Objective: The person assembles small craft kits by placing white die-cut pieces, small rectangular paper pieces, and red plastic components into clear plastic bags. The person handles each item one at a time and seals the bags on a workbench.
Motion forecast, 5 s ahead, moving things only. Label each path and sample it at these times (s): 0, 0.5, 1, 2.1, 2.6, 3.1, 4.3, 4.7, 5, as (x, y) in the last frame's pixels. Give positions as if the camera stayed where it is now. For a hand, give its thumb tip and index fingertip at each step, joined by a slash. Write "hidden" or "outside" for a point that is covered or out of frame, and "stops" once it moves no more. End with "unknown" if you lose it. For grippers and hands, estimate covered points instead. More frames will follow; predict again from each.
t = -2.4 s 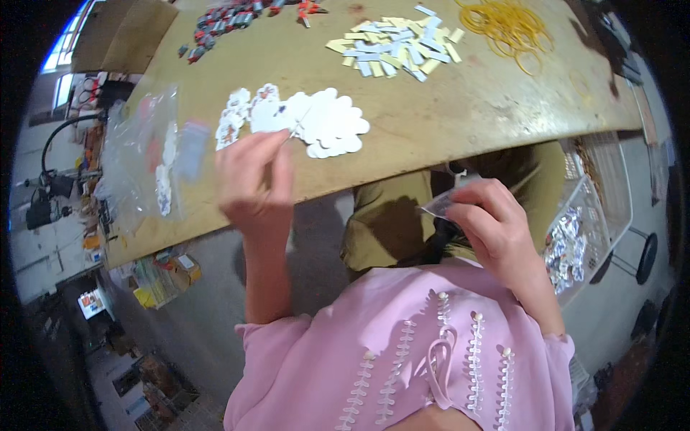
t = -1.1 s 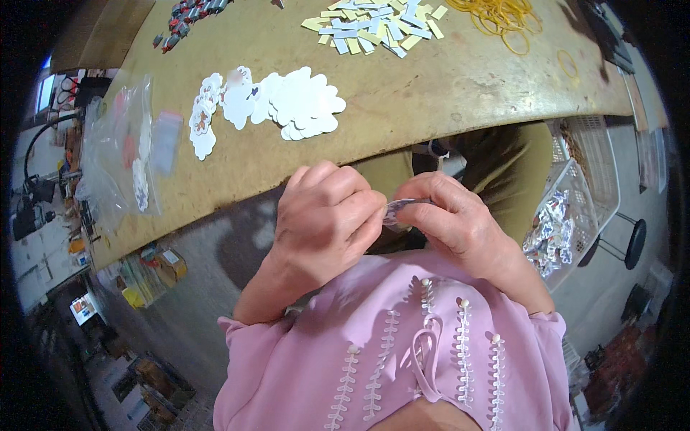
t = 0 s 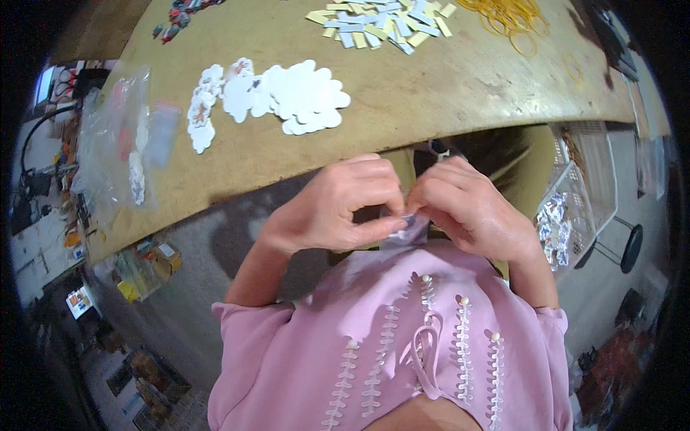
small clear zip bag: (405, 228) (410, 216) (399, 215) (399, 204) (400, 191) (403, 188) (395, 162) (408, 169) (418, 175)
large white and purple die-cut piece: (405, 226) (413, 214) (403, 213) (402, 202) (401, 191) (407, 185) hidden hidden hidden
small white printed die-cut piece: (199, 115) (199, 115) (203, 111) (205, 108) (168, 104) (396, 197) hidden hidden hidden
small gray and red component: hidden hidden hidden hidden hidden hidden (270, 31) (308, 64) (345, 102)
left hand: (399, 222)/(391, 214) (215, 128)/(202, 116) (203, 119)/(203, 115) (207, 119)/(206, 118) (163, 119)/(160, 117) (373, 196)/(374, 192) (269, 37)/(274, 23) (384, 172)/(406, 154) (404, 182)/(424, 164)
right hand: (427, 218)/(420, 209) (435, 213)/(433, 205) (428, 211)/(423, 205) (420, 213)/(419, 205) (423, 211)/(416, 197) (422, 212)/(412, 197) (408, 192)/(413, 177) (396, 180)/(381, 154) (409, 192)/(397, 162)

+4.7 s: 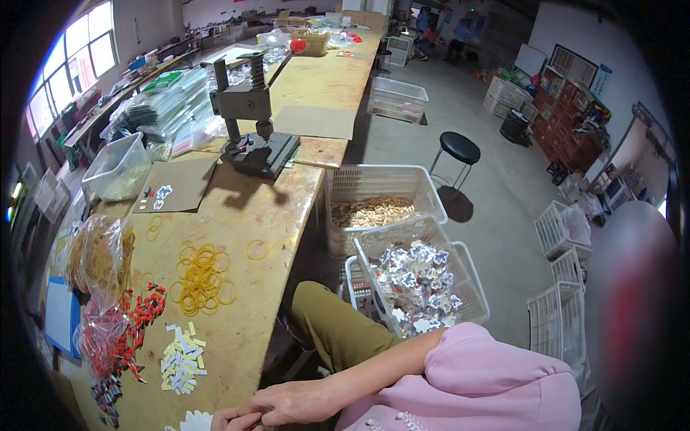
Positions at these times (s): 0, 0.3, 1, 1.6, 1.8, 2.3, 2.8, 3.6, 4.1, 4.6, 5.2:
small clear zip bag: (272, 409) (279, 406) (292, 399) (276, 395) (284, 400) (288, 397) (275, 392) (292, 388) (296, 361) (290, 379) (285, 394)
small gray and red component: (190, 406) (220, 410) (292, 409) (286, 411) (285, 412) (287, 408) hidden hidden hidden hidden hidden
red plastic component: hidden hidden (142, 359) (265, 403) (286, 402) (289, 398) (275, 395) (294, 392) (299, 363) hidden hidden
small rectangular paper piece: hidden hidden hidden hidden (181, 380) (182, 376) (229, 390) hidden hidden hidden hidden
yellow rubber band: (225, 292) (225, 292) (225, 292) (225, 292) (225, 292) (225, 292) (225, 292) (225, 292) (246, 322) hidden hidden
left hand: (256, 428)/(250, 416) (263, 425)/(258, 412) (143, 366)/(135, 364) (267, 409)/(256, 402) (179, 388)/(175, 382) (184, 377)/(179, 376) (227, 396)/(224, 395) (237, 309)/(230, 300) (251, 327)/(248, 328) (286, 398)/(288, 391) (282, 402)/(276, 390)
right hand: (263, 426)/(253, 419) (274, 423)/(261, 415) (316, 394)/(300, 399) (294, 403)/(277, 403) (305, 396)/(288, 402) (305, 394)/(294, 396) (294, 397)/(281, 394) (311, 394)/(302, 388) (314, 364)/(305, 361) (308, 383)/(296, 383) (304, 397)/(296, 389)

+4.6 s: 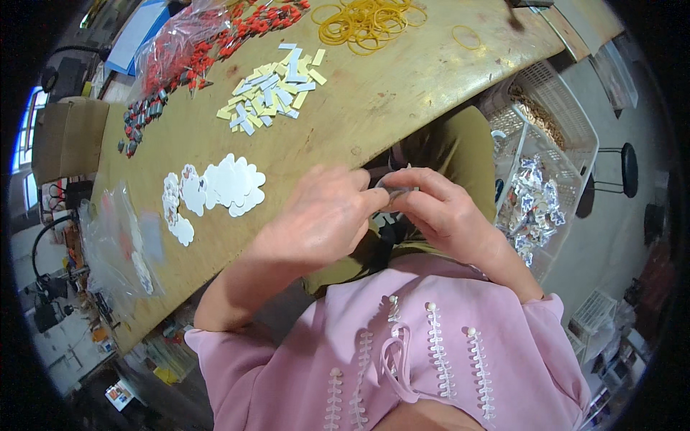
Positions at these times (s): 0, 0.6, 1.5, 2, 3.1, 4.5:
small clear zip bag: (390, 194) (370, 207) (373, 214) (371, 210) (371, 209) (363, 215)
right hand: (404, 213)/(396, 204) (385, 224)/(387, 209) (380, 228)/(378, 219) (374, 228)/(376, 221) (387, 221)/(386, 212) (383, 210)/(387, 207)

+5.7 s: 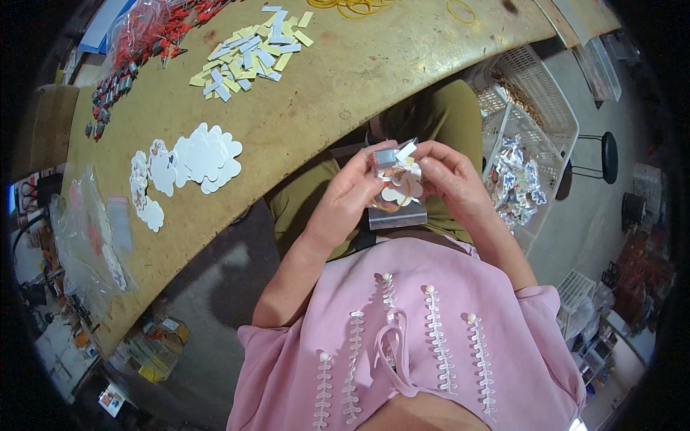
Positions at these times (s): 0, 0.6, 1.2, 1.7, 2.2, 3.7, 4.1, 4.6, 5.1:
small clear zip bag: (396, 186) (214, 207) (127, 221) (303, 189) (352, 156) (343, 194) (331, 221) (345, 203) (346, 201)
left hand: (381, 175)/(393, 146) (242, 195)/(238, 197) (126, 225)/(125, 226) (276, 201)/(278, 190) (336, 180)/(331, 160) (341, 225)/(328, 230) (258, 205)/(251, 189) (212, 178)/(207, 165) (205, 175)/(203, 164)
right hand: (419, 158)/(405, 161) (534, 171)/(536, 169) (470, 98)/(467, 92) (320, 181)/(316, 182) (344, 175)/(360, 186) (358, 186)/(361, 178) (371, 234)/(347, 218) (373, 216)/(358, 204) (371, 211)/(359, 202)

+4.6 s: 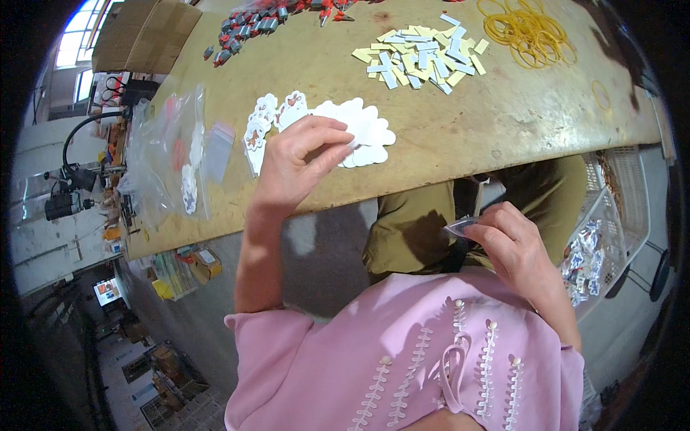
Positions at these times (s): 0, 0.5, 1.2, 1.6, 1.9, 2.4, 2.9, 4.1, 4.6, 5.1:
small clear zip bag: (461, 226) (461, 225) (434, 216) (435, 213) (429, 218) (443, 217) (441, 219) (433, 238) (431, 226) (431, 236)
small clear zip bag lying flat: hidden hidden hidden hidden hidden hidden (212, 158) (212, 158) (218, 156) (244, 178)
large white and purple die-cut piece: (349, 125) (349, 124) (425, 200) (438, 212) (437, 215) (439, 217) (440, 219) (433, 238) (430, 226) (432, 226)
small white printed die-cut piece: (262, 161) (262, 161) (262, 161) (262, 161) (262, 161) (262, 161) (262, 161) (265, 159) (246, 157) hidden
left hand: (346, 151)/(346, 137) (341, 145)/(344, 134) (388, 207)/(384, 201) (408, 220)/(410, 213) (399, 217)/(413, 210) (428, 230)/(430, 225) (276, 176)/(263, 158) (266, 167)/(264, 157) (254, 162)/(251, 154) (417, 236)/(423, 226)
right hand: (478, 248)/(473, 232) (477, 243)/(472, 230) (459, 233)/(449, 220) (449, 226)/(438, 222) (449, 233)/(442, 223) (459, 228)/(452, 219) (466, 230)/(458, 220) (459, 250)/(446, 241) (451, 250)/(443, 232) (443, 253)/(444, 239)

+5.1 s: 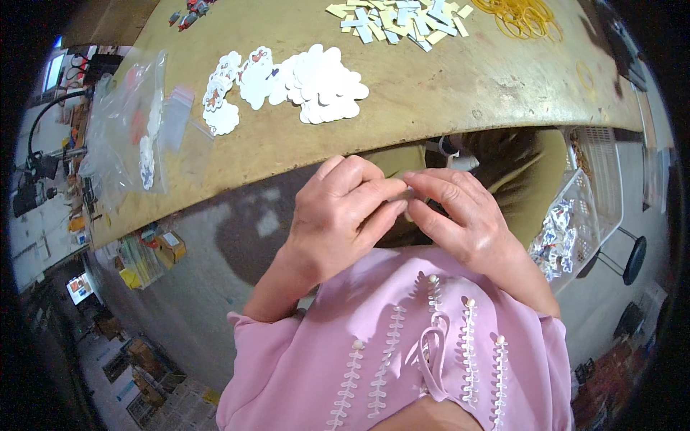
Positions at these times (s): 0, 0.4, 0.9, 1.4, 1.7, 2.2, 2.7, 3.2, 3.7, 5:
small clear zip bag: (408, 200) (420, 196) (412, 191) (431, 172) (438, 164) (441, 173) (432, 173) (455, 151) (464, 165) (503, 161)
large white and purple die-cut piece: (411, 189) (412, 189) (414, 190) (433, 171) hidden hidden hidden hidden hidden hidden
small gray and red component: hidden hidden hidden (246, 8) (428, 161) (432, 169) hidden hidden hidden hidden
red plastic component: hidden hidden outside outside outside outside outside (460, 134) hidden hidden
small rectangular paper piece: hidden hidden hidden hidden hidden hidden (435, 38) (435, 38) (454, 30) (517, 148)
left hand: (391, 200)/(399, 189) (392, 215)/(404, 207) outside (250, 14)/(250, 3) (412, 161)/(430, 143) (421, 188)/(441, 177) outside (443, 138)/(454, 125) (450, 35)/(453, 29) (510, 149)/(519, 142)
right hand: (420, 219)/(422, 203) (436, 218)/(431, 198) (439, 209)/(425, 192) (452, 199)/(448, 186) (451, 196)/(449, 178) (441, 207)/(439, 190) (452, 201)/(444, 182) (458, 178)/(456, 163) (467, 189)/(472, 179) (503, 183)/(509, 172)

